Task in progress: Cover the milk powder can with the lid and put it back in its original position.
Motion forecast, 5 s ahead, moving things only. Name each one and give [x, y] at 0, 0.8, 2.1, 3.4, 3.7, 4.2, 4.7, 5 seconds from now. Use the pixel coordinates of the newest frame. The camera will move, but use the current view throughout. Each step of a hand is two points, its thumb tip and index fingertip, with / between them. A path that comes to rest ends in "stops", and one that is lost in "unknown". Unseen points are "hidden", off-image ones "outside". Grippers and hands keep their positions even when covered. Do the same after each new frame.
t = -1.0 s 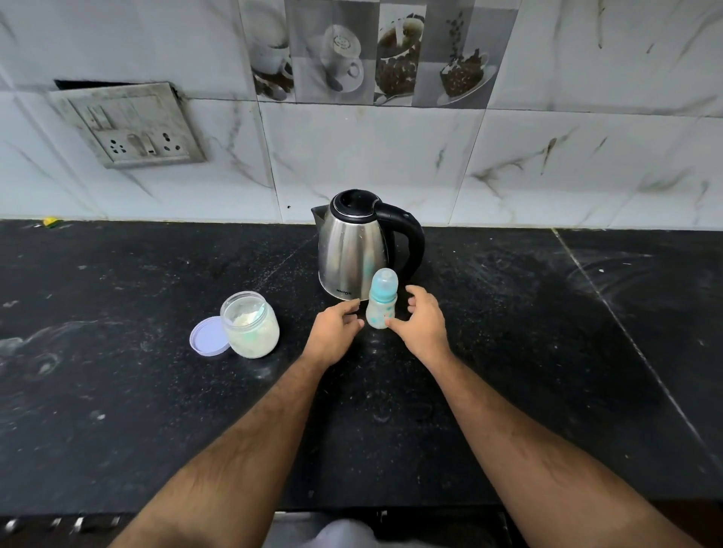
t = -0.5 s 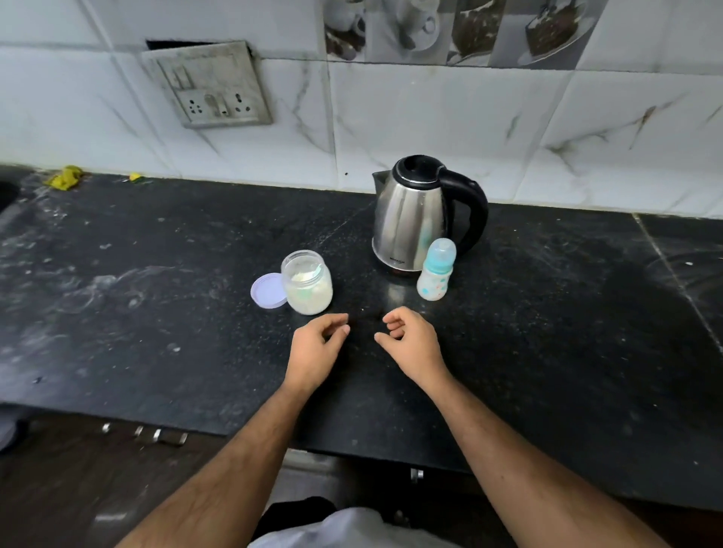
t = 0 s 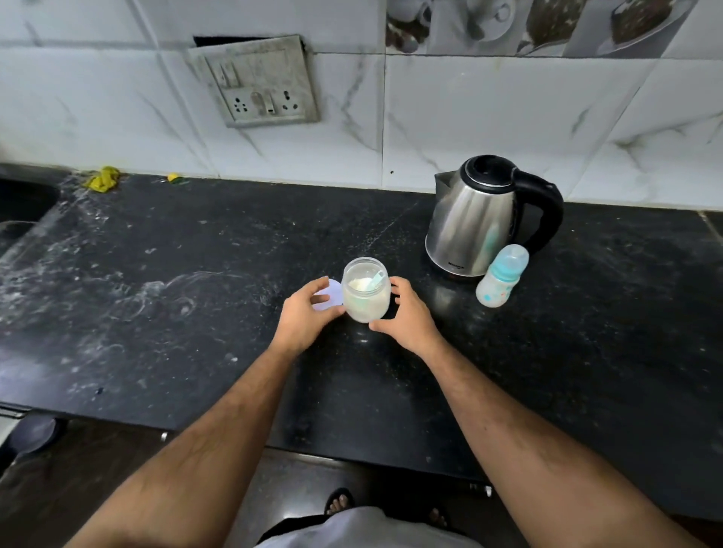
clear milk powder jar: [366, 292] [387, 271] [420, 270] [421, 263] [419, 260] [433, 248] [448, 236] [444, 236]
lavender round lid: [328, 295] hidden [362, 229] [432, 211] [427, 204] [441, 193] [463, 173] [460, 172]
left hand: [346, 311]/[328, 283] [391, 279]/[382, 250] [370, 218]/[352, 214] [451, 204]/[461, 212] [428, 200]/[437, 188] [468, 190]/[454, 168] [497, 182]/[479, 132] [487, 190]/[494, 144]
right hand: [371, 327]/[387, 284] [374, 317]/[403, 260] [391, 308]/[435, 256] [393, 286]/[439, 236] [405, 289]/[429, 241] [403, 281]/[452, 221] [418, 253]/[461, 203] [421, 258]/[457, 203]

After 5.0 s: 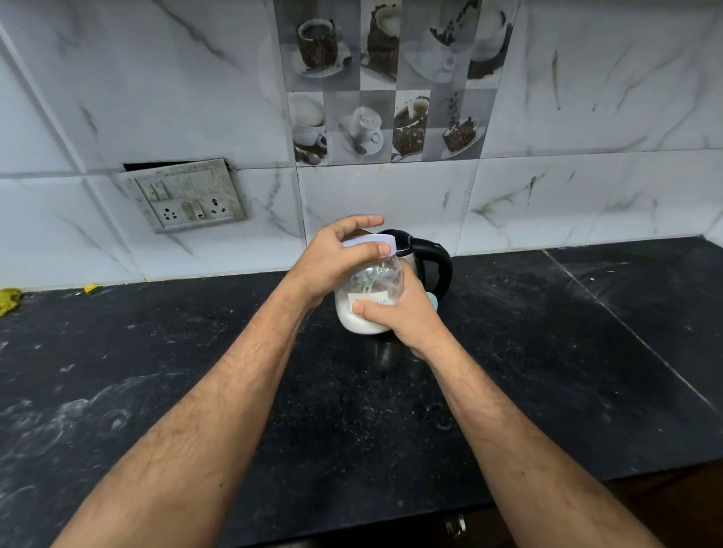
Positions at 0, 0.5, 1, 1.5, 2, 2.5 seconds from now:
clear milk powder jar: [368, 290] [364, 288] [359, 313] [369, 327] [372, 336] [373, 339]
lavender round lid: [368, 243] [364, 244] [357, 280] [369, 302] [372, 315] [372, 317]
left hand: [388, 251]/[386, 222] [348, 240]/[352, 240] [344, 301]/[344, 284] [359, 319]/[357, 296] [362, 330]/[362, 306] [362, 342]/[346, 315]
right hand: [354, 309]/[372, 265] [347, 309]/[373, 263] [350, 329]/[369, 286] [369, 343]/[381, 305] [375, 351]/[383, 316] [374, 354]/[386, 320]

